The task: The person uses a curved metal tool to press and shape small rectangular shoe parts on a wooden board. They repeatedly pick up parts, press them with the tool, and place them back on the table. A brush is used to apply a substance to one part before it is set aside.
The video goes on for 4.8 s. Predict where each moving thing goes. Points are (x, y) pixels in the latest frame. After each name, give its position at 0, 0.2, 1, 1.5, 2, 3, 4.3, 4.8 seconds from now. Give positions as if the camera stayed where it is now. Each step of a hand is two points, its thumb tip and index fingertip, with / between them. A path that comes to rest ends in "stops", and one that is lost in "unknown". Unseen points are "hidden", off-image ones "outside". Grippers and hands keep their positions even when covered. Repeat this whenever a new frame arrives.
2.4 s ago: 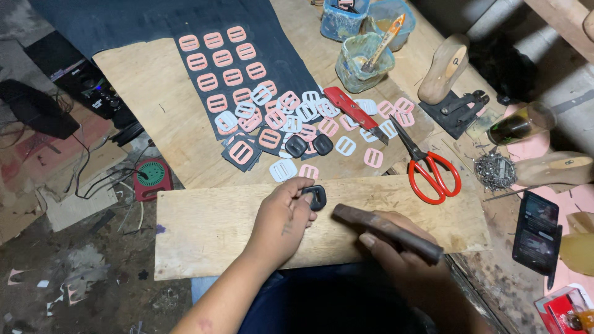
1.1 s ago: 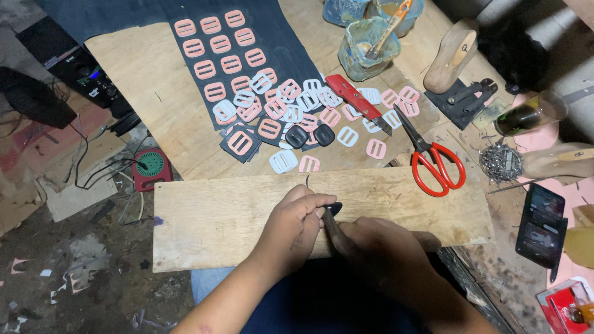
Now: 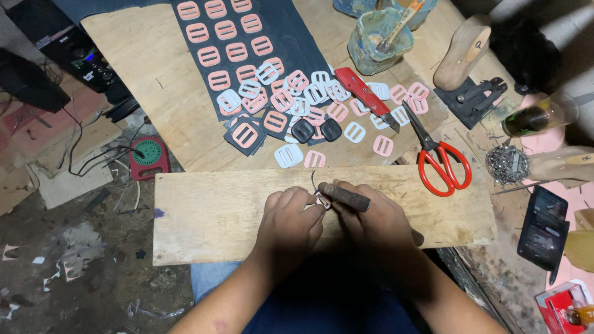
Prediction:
cobbler's hammer with curved metal head and wooden handle: (353, 200) (356, 206) (380, 206) (392, 217) (374, 236) (390, 198) (373, 202) (384, 205)
black leather-covered buckle: (322, 199) (323, 196) (323, 186) (330, 202) (326, 207) (329, 191) (328, 192) (325, 181)
left hand: (317, 219)/(320, 213) (317, 219)/(321, 211) (318, 200)/(320, 183) (327, 205)/(331, 192) (324, 206)/(330, 195) (319, 218)/(325, 205) (319, 210)/(323, 196) (321, 191)/(319, 178)
right hand: (338, 205)/(329, 188) (339, 213)/(331, 195) (380, 210)/(371, 185) (370, 228)/(369, 211) (355, 237)/(358, 220) (382, 215)/(388, 190) (353, 210)/(351, 188) (366, 210)/(363, 187)

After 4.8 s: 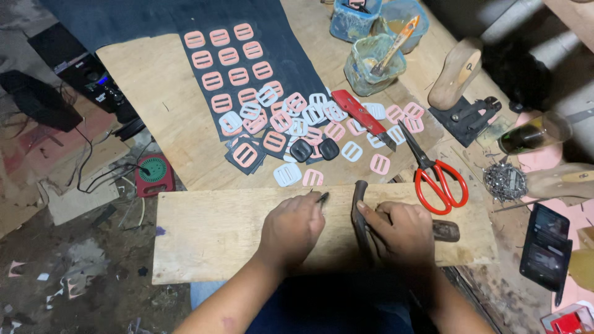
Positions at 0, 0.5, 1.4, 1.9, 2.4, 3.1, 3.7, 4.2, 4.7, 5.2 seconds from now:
black leather-covered buckle: (322, 199) (336, 110) (361, 2) (361, 2) (361, 2) (361, 2) (361, 2) (361, 2) (361, 2) hidden
black leather-covered buckle: (329, 149) (329, 149) (331, 149) (341, 185) (344, 220) (352, 220) (356, 212) (353, 220) (346, 225) (336, 210)
left hand: (319, 208)/(317, 196) (324, 110)/(324, 105) (328, 162)/(325, 141) (338, 185)/(337, 172) (343, 228)/(350, 214) (352, 229)/(354, 209) (347, 226)/(352, 211) (347, 231)/(356, 220) (345, 232)/(348, 214) (326, 218)/(333, 211)
right hand: (364, 227)/(360, 205) (365, 232)/(353, 209) (361, 232)/(353, 207) (369, 227)/(362, 203) (350, 219)/(350, 205) (363, 230)/(356, 223) (374, 213)/(369, 206) (352, 227)/(357, 213) (356, 238)/(349, 220) (365, 221)/(375, 201)

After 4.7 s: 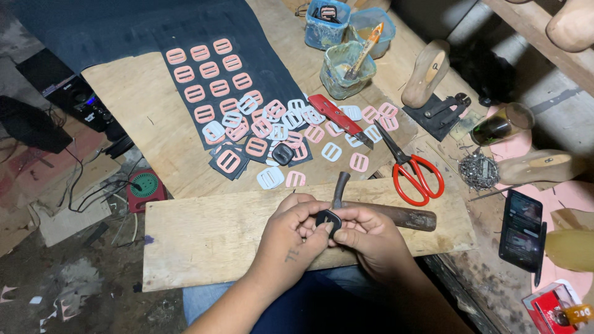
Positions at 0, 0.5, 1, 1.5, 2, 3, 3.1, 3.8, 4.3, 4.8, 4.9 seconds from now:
cobbler's hammer with curved metal head and wooden handle: (369, 212) (364, 211) (363, 204) (350, 218) (341, 218) (362, 252) (355, 253) (347, 255) (352, 248) (355, 249) (347, 258)
black leather-covered buckle: (328, 221) (318, 207) (311, 208) (311, 208) (311, 208) (318, 210) (318, 210) (321, 212) (317, 214) (315, 223) (316, 221)
left hand: (327, 227)/(330, 210) (310, 217)/(316, 209) (307, 224)/(317, 212) (309, 219)/(304, 200) (309, 219)/(304, 197) (317, 212)/(319, 195) (317, 212)/(319, 197) (311, 215)/(320, 203) (309, 220)/(319, 205) (311, 227)/(321, 218) (315, 227)/(320, 216)
right hand: (340, 234)/(333, 217) (348, 217)/(356, 197) (365, 220)/(359, 212) (359, 235)/(353, 228) (343, 235)/(345, 246) (354, 256)/(354, 243) (351, 260)/(346, 246) (347, 264)/(340, 251) (347, 261)/(345, 243) (342, 260)/(340, 242) (344, 259)/(335, 243)

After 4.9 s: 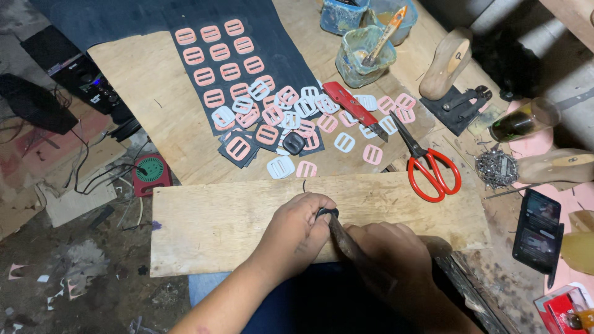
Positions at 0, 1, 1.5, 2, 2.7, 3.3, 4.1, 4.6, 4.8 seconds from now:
cobbler's hammer with curved metal head and wooden handle: (357, 252) (382, 215) (352, 212) (354, 202) (354, 206) (352, 206) (395, 207) (390, 208) (406, 214)
black leather-covered buckle: (327, 214) (325, 197) (319, 204) (321, 204) (321, 204) (319, 203) (316, 191) (325, 198) (327, 199)
left hand: (326, 220)/(331, 209) (320, 213)/(325, 206) (314, 215)/(313, 207) (313, 215)/(314, 206) (311, 217)/(315, 208) (310, 215)/(309, 211) (306, 191)/(313, 185) (315, 200)/(318, 189) (318, 201)/(321, 190)
right hand: (354, 254)/(346, 237) (378, 227)/(383, 209) (340, 217)/(332, 199) (340, 217)/(334, 195) (338, 214)/(335, 202) (338, 220)/(332, 204) (391, 217)/(380, 209) (385, 232)/(402, 201) (383, 227)/(387, 204)

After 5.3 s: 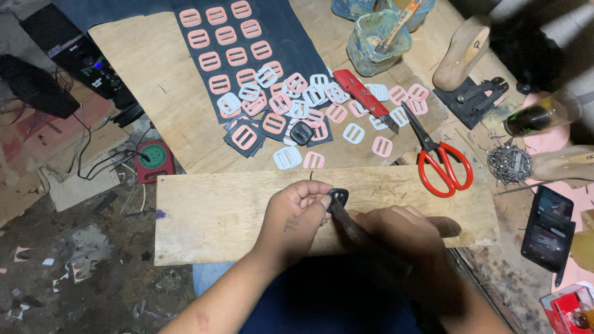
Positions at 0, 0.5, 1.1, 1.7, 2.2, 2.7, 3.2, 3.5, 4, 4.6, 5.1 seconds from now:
cobbler's hammer with curved metal head and wooden handle: (369, 243) (398, 213) (360, 211) (392, 187) (367, 195) (358, 185) (372, 205) (385, 180) (373, 176) (367, 178) (372, 175)
black leather-covered buckle: (337, 199) (335, 193) (327, 197) (328, 197) (329, 196) (329, 197) (329, 197) (330, 196) (319, 143) outside outside
left hand: (329, 199)/(335, 191) (320, 202)/(324, 194) (320, 217)/(324, 207) (323, 213)/(326, 192) (324, 210)/(323, 186) (322, 208)/(318, 191) (322, 209)/(319, 190) (329, 213)/(329, 197) (306, 147)/(309, 138) outside (310, 162)/(310, 156)
right hand: (361, 236)/(357, 215) (383, 224)/(381, 205) (345, 216)/(336, 200) (386, 201)/(390, 174) (354, 205)/(345, 189) (348, 202)/(342, 182) (364, 215)/(353, 195) (374, 187)/(384, 167) (366, 183)/(375, 164) (362, 175)/(372, 155) (362, 181)/(372, 162)

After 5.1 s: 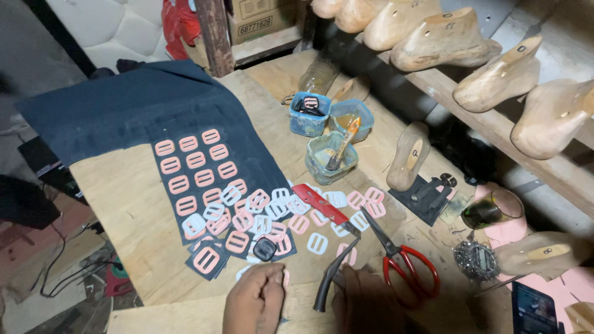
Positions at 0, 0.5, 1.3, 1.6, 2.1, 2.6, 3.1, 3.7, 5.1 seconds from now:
cobbler's hammer with curved metal head and wooden handle: (343, 281) (354, 285) (360, 298) stops
black leather-covered buckle: (265, 249) (265, 250) (289, 290) (301, 308) (297, 314) (306, 315) (306, 323) (297, 318) (288, 319)
left hand: (278, 273)/(278, 265) (273, 264)/(266, 246) (290, 289)/(284, 267) (303, 318)/(305, 296) (301, 320)/(300, 294) (309, 327)/(305, 298) (296, 325)/(295, 328) (296, 326)/(297, 302) outside/(295, 314)
right hand: (335, 287)/(342, 266) (341, 285)/(347, 261) (336, 289)/(339, 271) (314, 310)/(314, 288) (317, 320)/(312, 302) (327, 313)/(322, 310) (325, 316)/(320, 295) (317, 327)/(316, 316) (361, 321)/(382, 302)

